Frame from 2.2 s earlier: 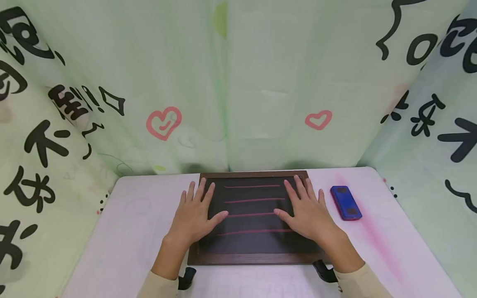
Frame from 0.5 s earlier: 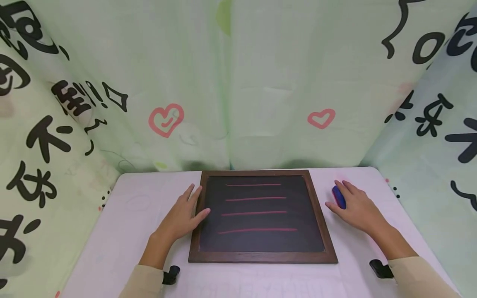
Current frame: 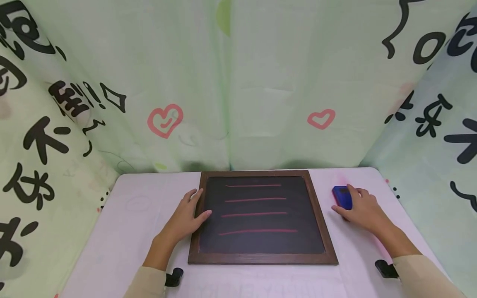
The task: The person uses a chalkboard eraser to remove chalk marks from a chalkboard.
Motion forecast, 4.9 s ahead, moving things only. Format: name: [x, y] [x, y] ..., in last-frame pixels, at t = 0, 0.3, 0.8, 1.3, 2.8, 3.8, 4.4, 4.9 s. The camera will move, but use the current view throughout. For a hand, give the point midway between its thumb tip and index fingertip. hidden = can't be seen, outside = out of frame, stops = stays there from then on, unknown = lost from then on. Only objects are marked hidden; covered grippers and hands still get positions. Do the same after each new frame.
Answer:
blue chalkboard eraser: [346, 200] [346, 201] [346, 201] [345, 201] [348, 187] [312, 179] [299, 182] [289, 182]
right hand: [345, 195] [348, 197] [351, 200] [352, 201] [354, 188] [319, 179] [306, 179] [296, 180]

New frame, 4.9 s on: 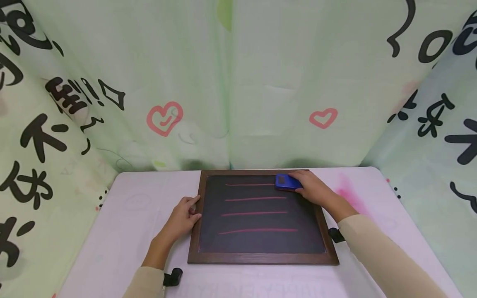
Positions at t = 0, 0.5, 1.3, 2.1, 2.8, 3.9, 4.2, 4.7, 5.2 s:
blue chalkboard eraser: [291, 182] [282, 182] [257, 181] [223, 184] [220, 184] [272, 181] [286, 182] [289, 181] [283, 181]
right hand: [297, 180] [289, 180] [264, 179] [232, 183] [229, 182] [280, 180] [294, 180] [297, 179] [291, 179]

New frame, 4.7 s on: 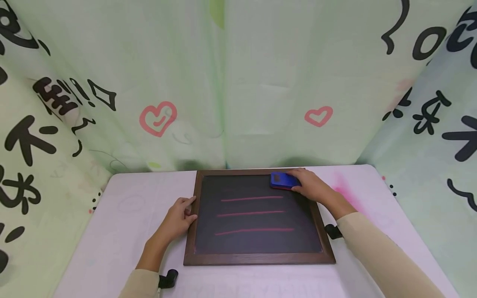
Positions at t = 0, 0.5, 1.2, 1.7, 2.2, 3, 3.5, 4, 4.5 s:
blue chalkboard eraser: [285, 180] [280, 181] [254, 181] [230, 183] [213, 185] [223, 185] [245, 183] [270, 182] [286, 182]
right hand: [294, 179] [287, 178] [262, 179] [239, 182] [224, 185] [235, 184] [255, 181] [279, 179] [294, 180]

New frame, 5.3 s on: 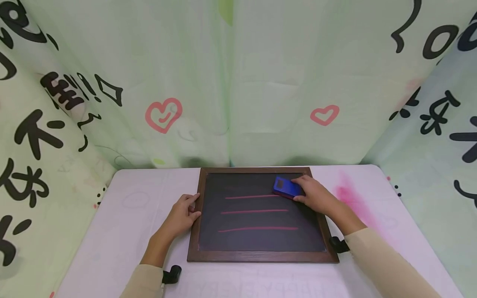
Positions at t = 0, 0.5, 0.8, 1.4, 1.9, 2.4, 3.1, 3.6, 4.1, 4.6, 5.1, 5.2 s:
blue chalkboard eraser: [288, 188] [285, 189] [274, 188] [248, 188] [232, 189] [217, 195] [220, 196] [248, 194] [278, 192] [293, 192] [288, 191] [284, 190]
right hand: [297, 188] [293, 189] [283, 188] [258, 188] [242, 189] [228, 193] [232, 195] [258, 192] [287, 191] [301, 191] [295, 190] [292, 189]

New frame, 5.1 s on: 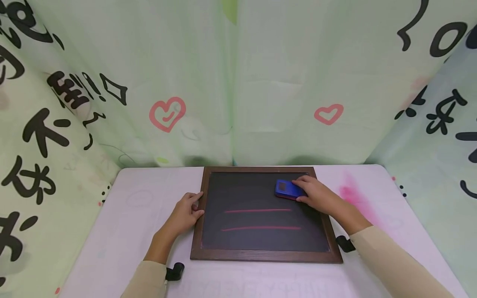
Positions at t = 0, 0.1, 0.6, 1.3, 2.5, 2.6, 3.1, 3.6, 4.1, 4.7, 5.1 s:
blue chalkboard eraser: [291, 190] [287, 190] [264, 187] [234, 186] [220, 192] [219, 194] [223, 195] [245, 195] [271, 195] [291, 198] [296, 200]
right hand: [298, 189] [295, 189] [273, 186] [244, 185] [230, 190] [230, 192] [235, 193] [255, 191] [280, 193] [300, 196] [305, 199]

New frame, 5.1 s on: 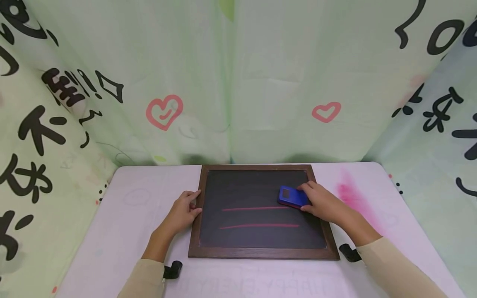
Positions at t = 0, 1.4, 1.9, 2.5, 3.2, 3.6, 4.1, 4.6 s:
blue chalkboard eraser: [294, 198] [265, 198] [249, 198] [231, 198] [216, 205] [217, 209] [234, 209] [262, 206]
right hand: [303, 197] [275, 199] [259, 198] [242, 198] [228, 204] [231, 208] [246, 207] [272, 204]

